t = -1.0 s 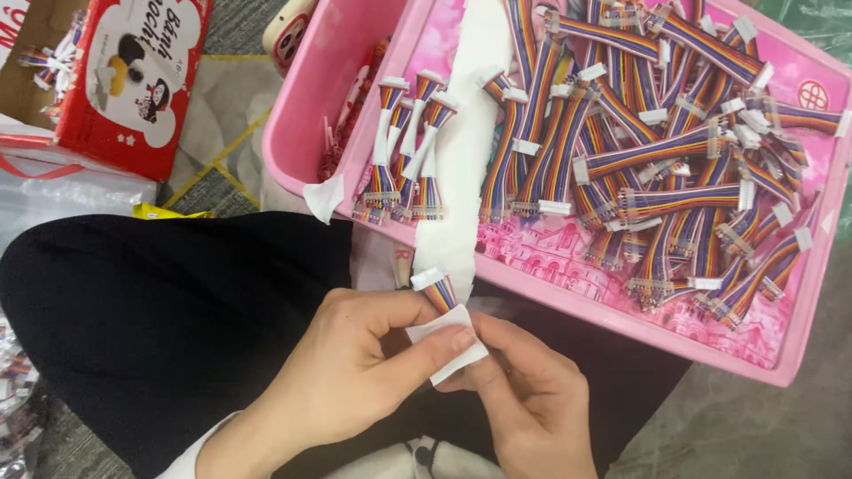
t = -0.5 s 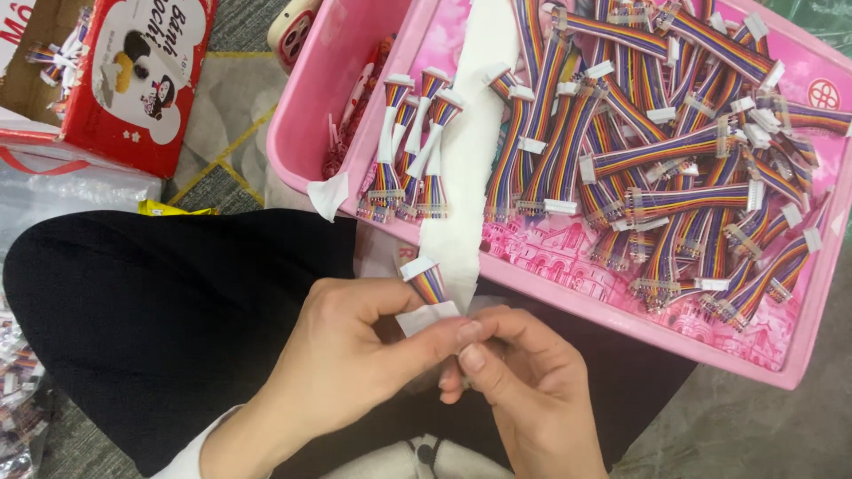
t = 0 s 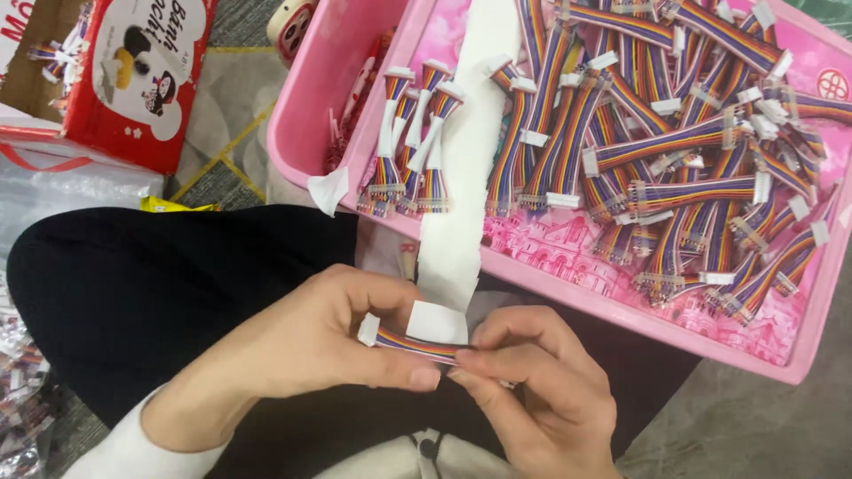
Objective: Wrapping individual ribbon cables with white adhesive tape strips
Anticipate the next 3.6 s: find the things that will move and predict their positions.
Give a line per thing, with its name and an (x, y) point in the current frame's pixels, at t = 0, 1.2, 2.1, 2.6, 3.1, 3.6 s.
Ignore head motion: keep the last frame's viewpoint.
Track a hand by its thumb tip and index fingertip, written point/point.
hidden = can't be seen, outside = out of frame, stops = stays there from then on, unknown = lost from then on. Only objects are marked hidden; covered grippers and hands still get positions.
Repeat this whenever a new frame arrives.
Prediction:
rainbow ribbon cable: (421, 347) (435, 359) (387, 179) (376, 141) stops
white adhesive tape piece: (437, 325) (435, 359) (388, 175) (376, 141) stops
rainbow ribbon cable: hidden hidden hidden (621, 143) (500, 340) (452, 309)
left hand: (427, 385)/(430, 360) (420, 361)/(419, 356) (404, 228)/(363, 247) (351, 100)/(349, 103) (450, 298)/(466, 200) (449, 267)/(464, 229)
right hand: (460, 381)/(465, 369) (453, 380)/(446, 361) (524, 290)/(525, 264) (621, 218)/(641, 181) (524, 292)/(546, 266) (460, 332)/(422, 334)

